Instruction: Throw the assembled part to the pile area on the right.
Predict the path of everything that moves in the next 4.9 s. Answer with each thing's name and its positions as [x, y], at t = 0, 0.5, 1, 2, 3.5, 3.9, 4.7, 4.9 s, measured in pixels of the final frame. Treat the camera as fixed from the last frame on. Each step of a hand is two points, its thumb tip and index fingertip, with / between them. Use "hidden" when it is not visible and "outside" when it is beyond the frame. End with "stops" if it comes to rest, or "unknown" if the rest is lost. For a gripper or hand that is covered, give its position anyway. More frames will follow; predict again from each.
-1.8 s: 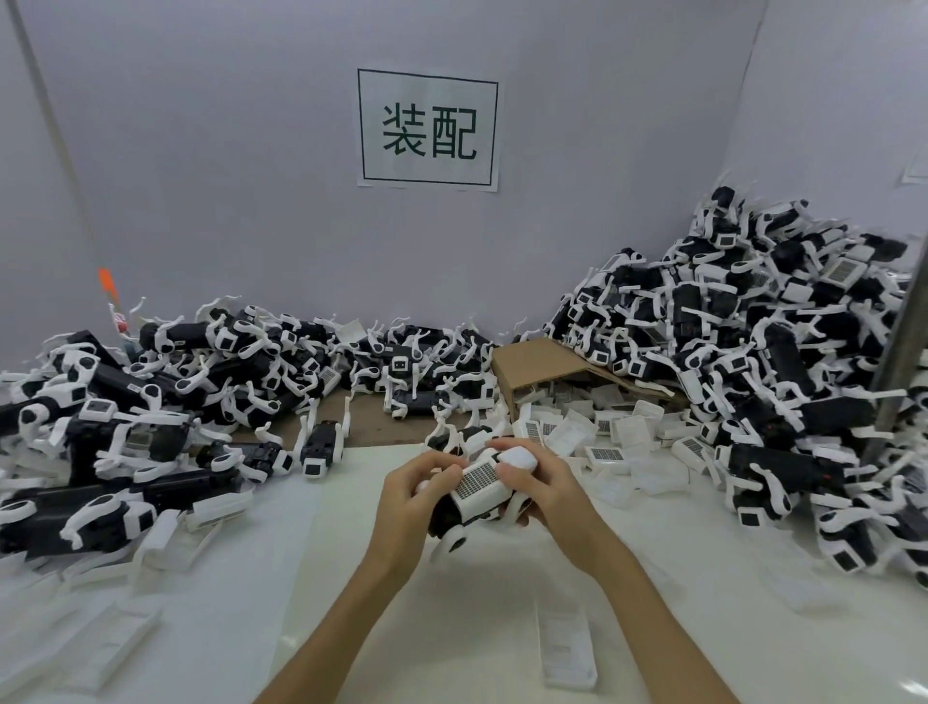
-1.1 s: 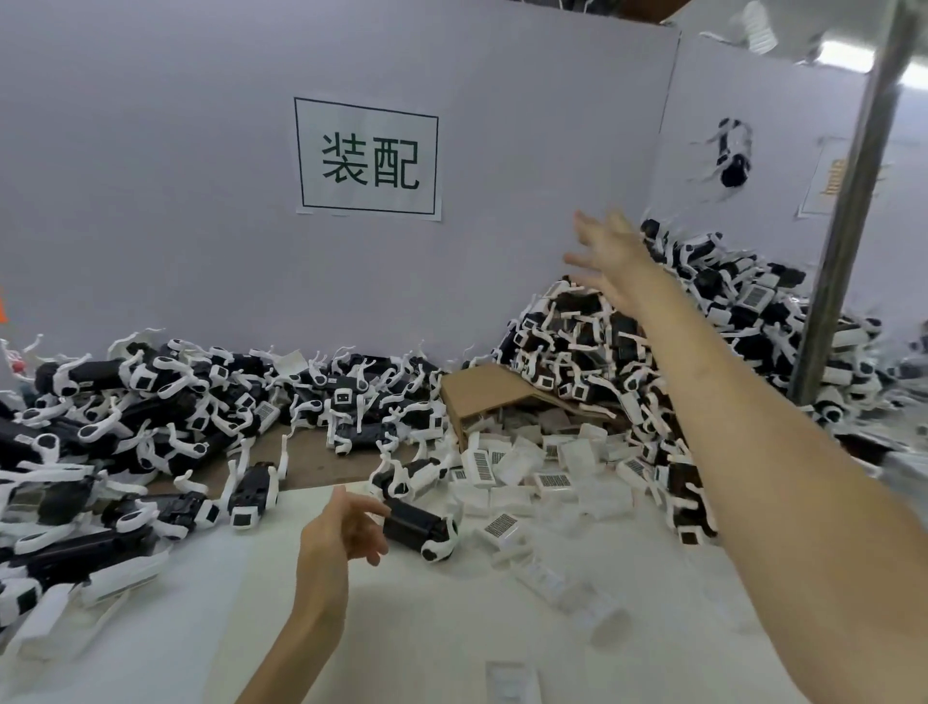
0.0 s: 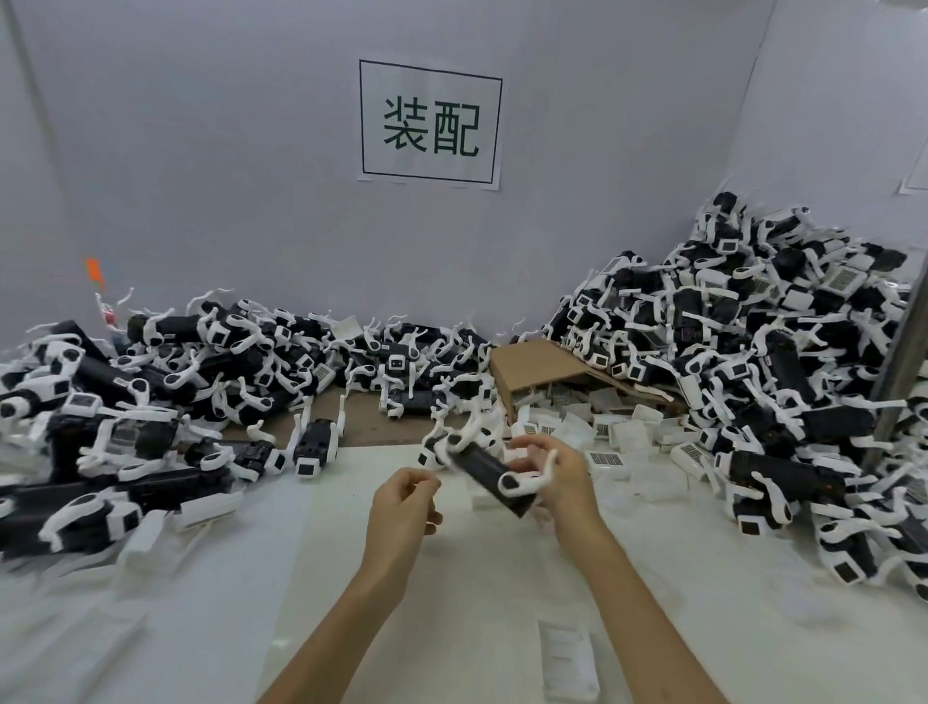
black robot dog body with white legs: [490, 473] [461, 470] [429, 475] [469, 481] [444, 465] [472, 481] [463, 478] [463, 478]
white cover with grid panel: hidden hidden [539, 476] [499, 466] [476, 466] [492, 479] [472, 468] [471, 466]
left hand: [430, 483]/[442, 490] [440, 454]/[469, 461] [415, 461]/[446, 463] [458, 480]/[473, 467] [450, 476]/[447, 457] [473, 483]/[469, 462] [456, 474]/[462, 450] [453, 471]/[463, 453]
right hand: [529, 449]/[508, 444] [522, 456]/[503, 455] [512, 487]/[528, 449] [478, 473]/[498, 456] [464, 479]/[459, 467] [488, 452]/[473, 486] [486, 468]/[470, 490] [483, 468]/[471, 484]

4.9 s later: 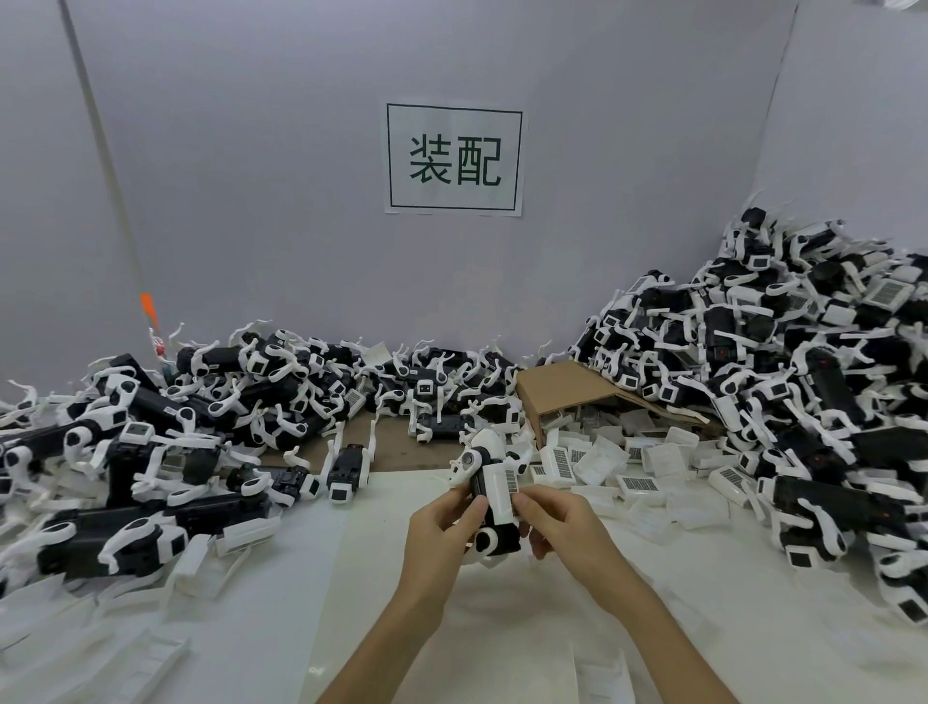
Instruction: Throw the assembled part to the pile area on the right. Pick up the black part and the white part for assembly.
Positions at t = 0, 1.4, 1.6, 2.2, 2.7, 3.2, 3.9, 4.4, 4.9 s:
black robot dog body with white legs: [493, 504] [498, 511] [501, 515] [511, 542] [606, 276] [775, 196] hidden hidden hidden
white cover with grid panel: [500, 492] [497, 502] [501, 504] [515, 531] [626, 281] hidden hidden hidden hidden
black robot dog body with white legs: [489, 465] [489, 465] [489, 465] [489, 465] [489, 465] [489, 465] [489, 465] [475, 472] [442, 476]
left hand: [483, 497]/[493, 479] [518, 507]/[512, 485] [515, 510]/[515, 497] [520, 505]/[516, 553] [399, 469]/[446, 506] [433, 481]/[466, 516] [457, 505]/[451, 487] [459, 508]/[448, 486] [463, 524]/[416, 462]
right hand: [513, 494]/[501, 510] [506, 487]/[484, 504] [526, 476]/[528, 502] [522, 499]/[503, 476] [640, 288]/[610, 294] [531, 452]/[545, 407] [505, 518]/[500, 483] [467, 476]/[481, 433] [476, 467]/[489, 487]

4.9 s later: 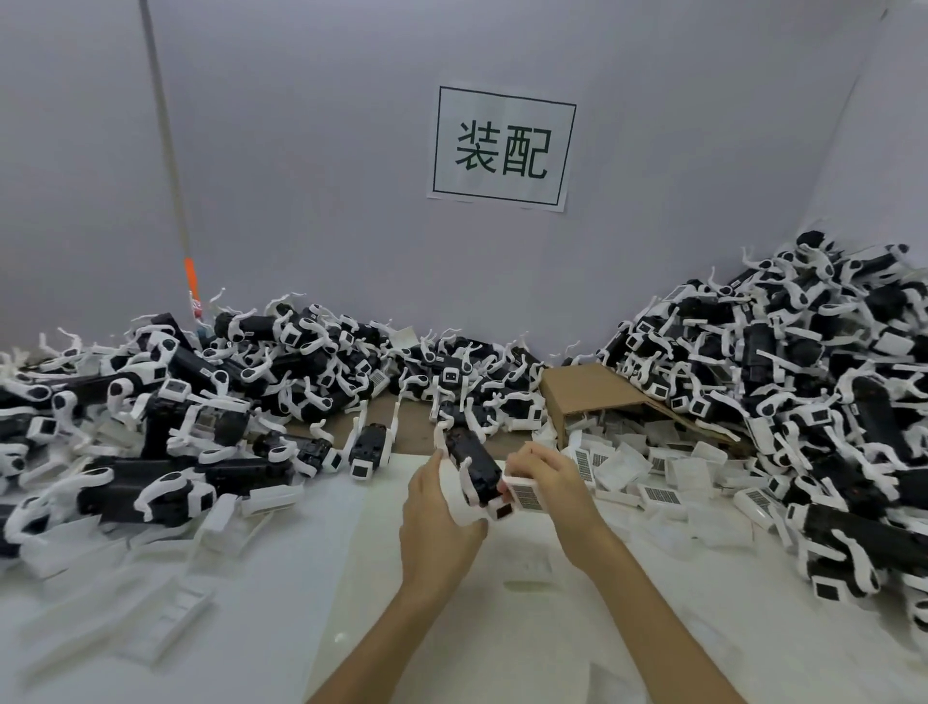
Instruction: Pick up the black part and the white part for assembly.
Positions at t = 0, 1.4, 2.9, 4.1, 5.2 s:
black robot dog body with white legs: [473, 464] [508, 497] [514, 510] [505, 497] [491, 503]
white cover with grid panel: [525, 495] [551, 474] [515, 504] [501, 489] [488, 491]
left hand: [482, 515]/[440, 448] [479, 457]/[514, 474] [520, 491]/[522, 475] [526, 499]/[522, 485] [493, 467]/[502, 471]
right hand: [502, 460]/[514, 481] [555, 462]/[525, 462] [514, 472]/[483, 490] [505, 480]/[470, 497] [483, 505]/[468, 513]

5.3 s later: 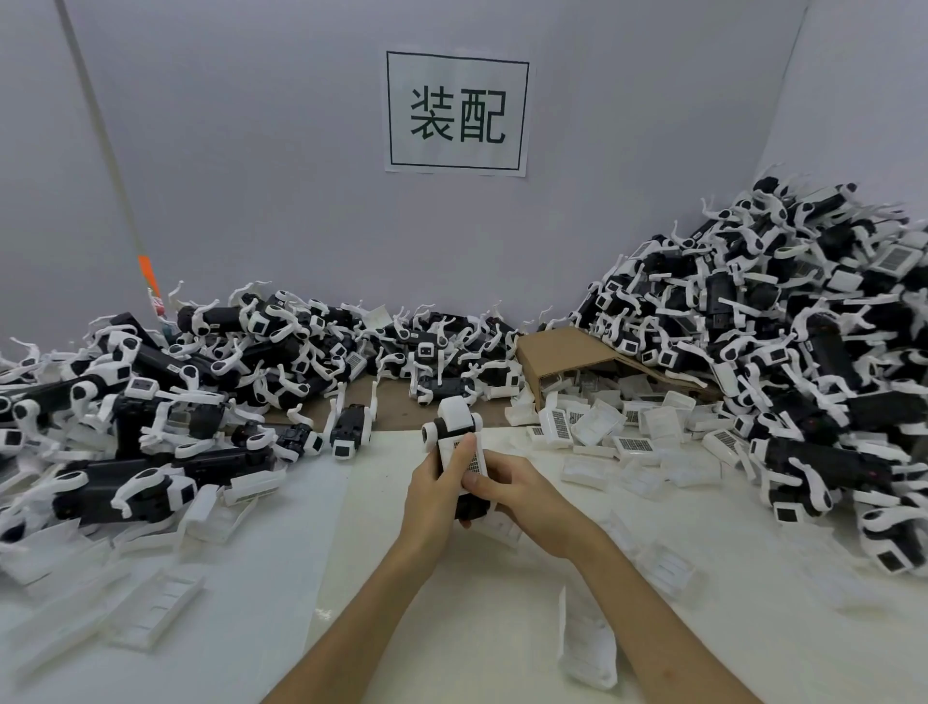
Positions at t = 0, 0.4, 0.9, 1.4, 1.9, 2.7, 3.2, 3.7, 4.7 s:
black robot dog body with white legs: [461, 463] [465, 465] [466, 466] [490, 467] [483, 462] [474, 460] [460, 452] [475, 470] [462, 465]
white cover with grid panel: [464, 456] [468, 468] [467, 469] [495, 466] [492, 471] [488, 468] [468, 459] [476, 467] [462, 465]
left hand: [465, 432]/[474, 432] [466, 429]/[484, 437] [467, 431]/[482, 438] [522, 491]/[511, 460] [517, 499]/[498, 463] [480, 484]/[466, 477] [497, 457]/[475, 459] [507, 479]/[499, 455] [464, 433]/[482, 436]
right hand: [457, 468]/[445, 475] [476, 434]/[444, 446] [477, 434]/[450, 454] [493, 424]/[466, 451] [490, 427]/[459, 443] [467, 465]/[467, 457] [488, 442]/[462, 455] [478, 440]/[456, 449] [473, 452]/[456, 444]

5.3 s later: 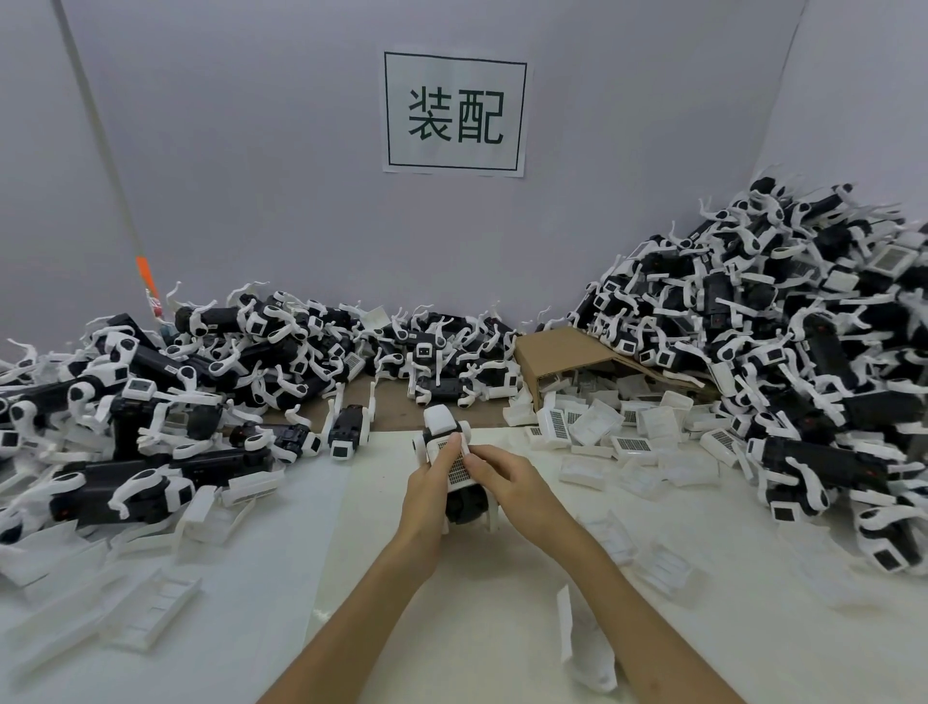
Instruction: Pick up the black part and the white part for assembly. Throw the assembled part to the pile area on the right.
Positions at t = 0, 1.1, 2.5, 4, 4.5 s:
black robot dog body with white legs: [455, 470] [479, 472] [491, 511] hidden hidden
white cover with grid panel: [455, 467] [479, 469] [494, 494] hidden hidden
left hand: [457, 433]/[476, 447] [483, 436]/[508, 463] [456, 458]/[469, 464] [311, 423]/[273, 401] [401, 480]/[410, 479]
right hand: [465, 454]/[449, 449] [507, 428]/[497, 453] [504, 450]/[478, 448] [570, 469]/[568, 430] [571, 483]/[568, 457]

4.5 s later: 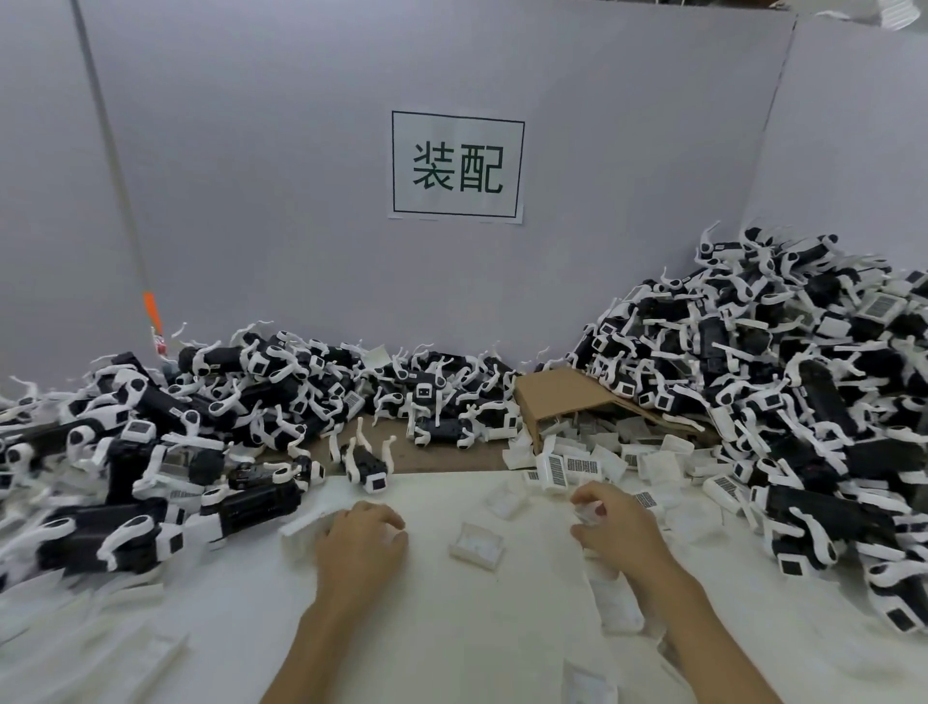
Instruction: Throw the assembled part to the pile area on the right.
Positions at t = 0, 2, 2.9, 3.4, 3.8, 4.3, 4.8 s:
black robot dog body with white legs: hidden hidden [457, 469] [452, 500] [434, 491] [457, 481] [470, 489]
black robot dog body with white legs: hidden hidden [527, 516] [508, 537] stops
left hand: [399, 528]/[407, 526] [175, 465]/[118, 450] [493, 533]/[471, 490] [472, 506]/[460, 498] [417, 482]/[412, 468] [408, 470]/[421, 449] [436, 494]/[441, 470]
right hand: [573, 531]/[568, 504] [576, 512]/[571, 505] [584, 515]/[575, 504] [573, 514]/[579, 513] [566, 517]/[571, 499] [585, 510]/[583, 488] [577, 500]/[576, 477]

